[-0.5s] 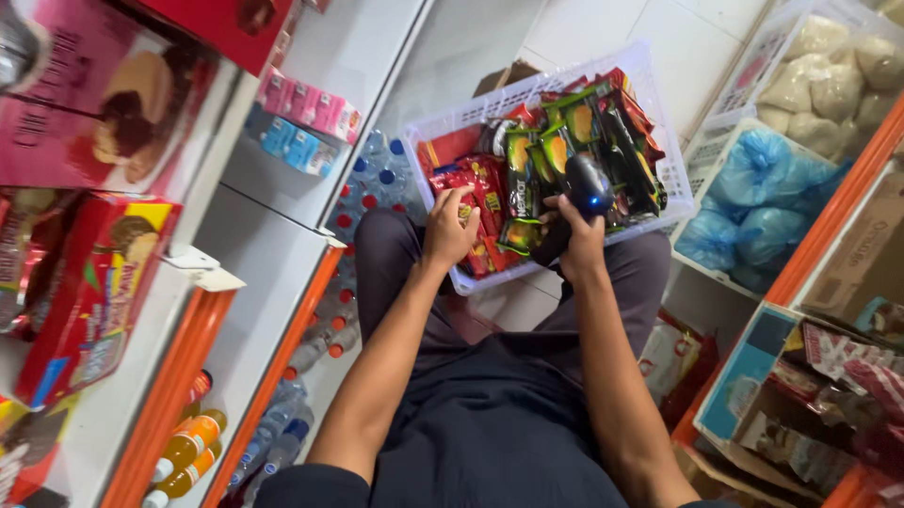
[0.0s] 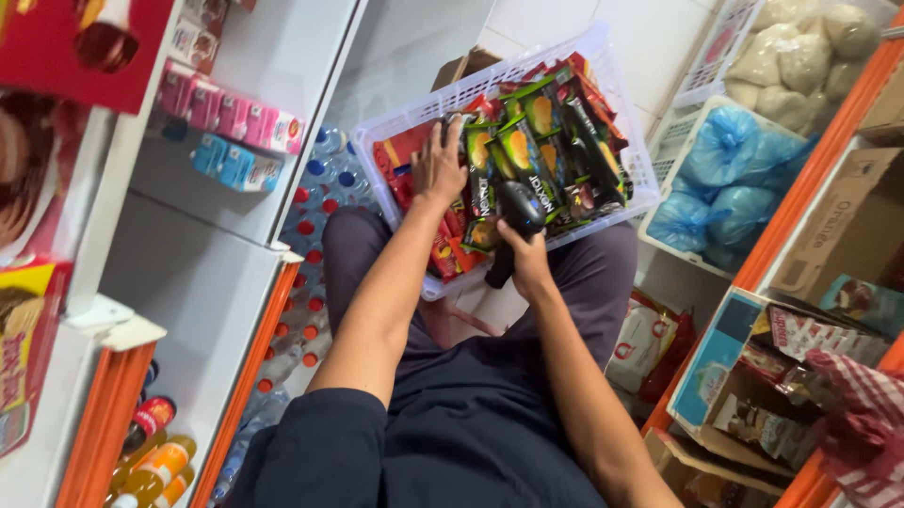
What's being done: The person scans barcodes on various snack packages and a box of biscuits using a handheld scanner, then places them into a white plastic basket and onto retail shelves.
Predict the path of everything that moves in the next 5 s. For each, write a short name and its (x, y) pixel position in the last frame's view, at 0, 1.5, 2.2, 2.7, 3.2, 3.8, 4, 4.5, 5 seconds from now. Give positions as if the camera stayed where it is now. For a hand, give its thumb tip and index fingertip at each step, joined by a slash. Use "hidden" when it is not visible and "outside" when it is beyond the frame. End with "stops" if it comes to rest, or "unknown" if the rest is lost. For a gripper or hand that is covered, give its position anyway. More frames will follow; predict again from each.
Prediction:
black handheld barcode scanner: (518, 212) (548, 215) (491, 253) (474, 259) (527, 149) outside outside outside outside
brown chocolate snack packet: (455, 127) (477, 272) (468, 191) (470, 189) (443, 183) outside outside outside hidden
left hand: (465, 166)/(454, 119) (480, 262)/(476, 226) (443, 223)/(441, 221) (453, 230)/(440, 221) (408, 227)/(412, 221) outside outside outside outside
right hand: (502, 227)/(503, 213) (508, 249)/(511, 250) (460, 277)/(462, 284) (446, 290)/(456, 281) (469, 194)/(488, 161) outside outside outside outside

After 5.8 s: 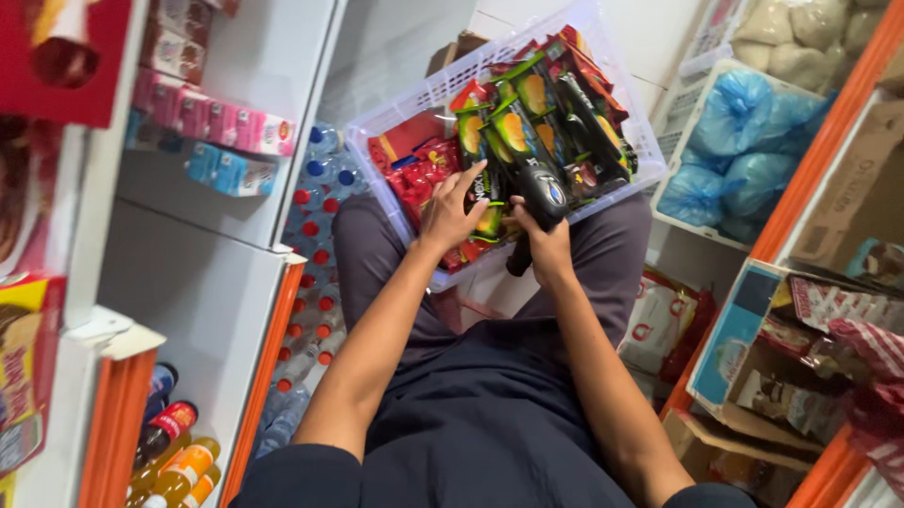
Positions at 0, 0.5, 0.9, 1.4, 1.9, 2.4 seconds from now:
black handheld barcode scanner: (541, 195) (560, 118) (553, 116) (488, 151) (574, 102) (537, 151)
bunch of green and black Nextar packets: (520, 130) (520, 130) (508, 156) (488, 180) (492, 158) (491, 208)
left hand: (485, 204)/(479, 165) (486, 232)/(480, 205) (490, 243)/(491, 229) (458, 212)/(443, 194) (470, 216)/(452, 185) (496, 114)/(502, 94)
right hand: (517, 210)/(514, 200) (550, 145)/(579, 112) (540, 149)/(559, 116) (489, 183)/(499, 163) (555, 134)/(564, 120) (528, 184)/(522, 159)

